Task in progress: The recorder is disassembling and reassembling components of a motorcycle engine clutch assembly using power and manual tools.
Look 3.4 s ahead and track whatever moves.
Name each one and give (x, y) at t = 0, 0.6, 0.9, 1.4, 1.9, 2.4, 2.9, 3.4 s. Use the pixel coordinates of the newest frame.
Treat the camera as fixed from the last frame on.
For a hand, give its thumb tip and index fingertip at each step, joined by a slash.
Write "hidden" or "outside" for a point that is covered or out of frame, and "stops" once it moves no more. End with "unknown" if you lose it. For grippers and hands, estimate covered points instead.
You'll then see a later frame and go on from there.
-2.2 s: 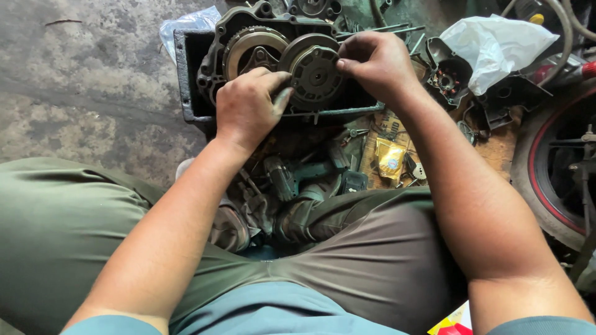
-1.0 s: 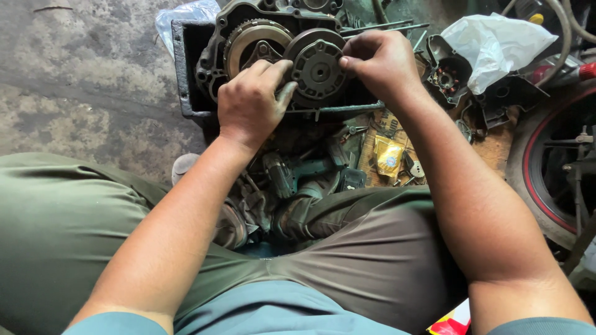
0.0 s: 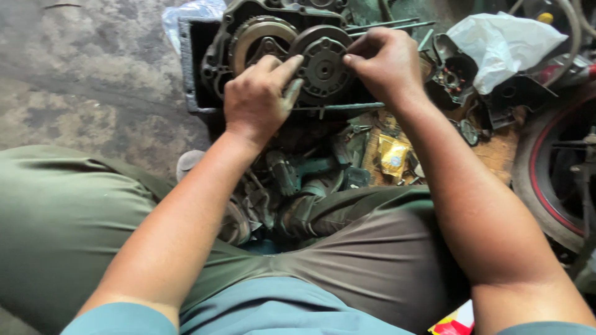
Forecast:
round slotted clutch cover plate: (324, 69) (324, 66) (323, 65) (322, 69) (322, 69) (324, 68) (342, 84) (337, 80)
left hand: (300, 82)/(300, 57) (301, 79)/(300, 56) (301, 79)/(297, 55) (301, 87)/(290, 32) (302, 86)/(293, 33) (304, 89)/(295, 33) (350, 76)/(343, 31) (352, 76)/(338, 42)
right hand: (346, 58)/(350, 51) (347, 54)/(352, 50) (346, 55)/(355, 51) (344, 57)/(350, 47) (346, 58)/(339, 47) (345, 58)/(341, 49) (372, 63)/(371, 53) (418, 139)/(419, 130)

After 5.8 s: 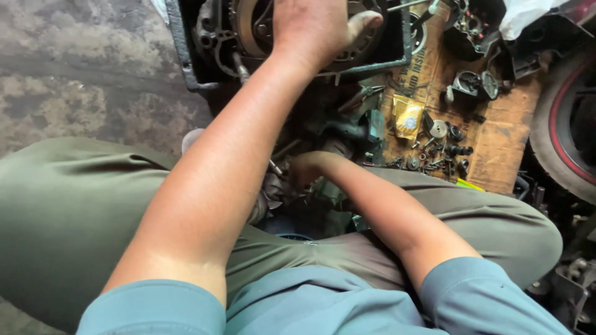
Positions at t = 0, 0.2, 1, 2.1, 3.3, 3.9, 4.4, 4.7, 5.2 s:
long silver socket tool: hidden hidden (315, 166) (440, 63) (430, 49) (387, 79) (366, 83) (430, 38) (427, 27)
right hand: (301, 192)/(295, 189) (277, 167)/(284, 158) (329, 177)/(317, 168) (407, 77)/(412, 60) (412, 48)/(428, 34) (364, 83)/(367, 67) (347, 83)/(349, 67) (390, 34)/(409, 16) (388, 26)/(403, 8)

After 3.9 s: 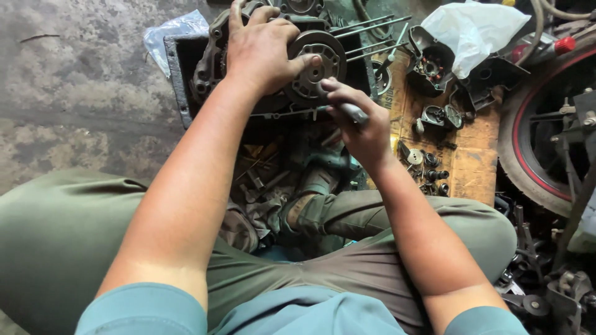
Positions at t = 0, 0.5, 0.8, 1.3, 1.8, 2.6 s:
long silver socket tool: (346, 105) (329, 109) (374, 70) (371, 62) (360, 93) (408, 108)
left hand: (318, 60)/(295, 35) (319, 62)/(295, 35) (319, 66)/(294, 34) (317, 68)/(293, 35) (316, 70)/(295, 35) (318, 67)/(284, 41)
right hand: (328, 110)/(328, 96) (313, 111)/(312, 97) (343, 68)/(355, 54) (341, 62)/(350, 48) (335, 92)/(343, 80) (379, 105)/(392, 99)

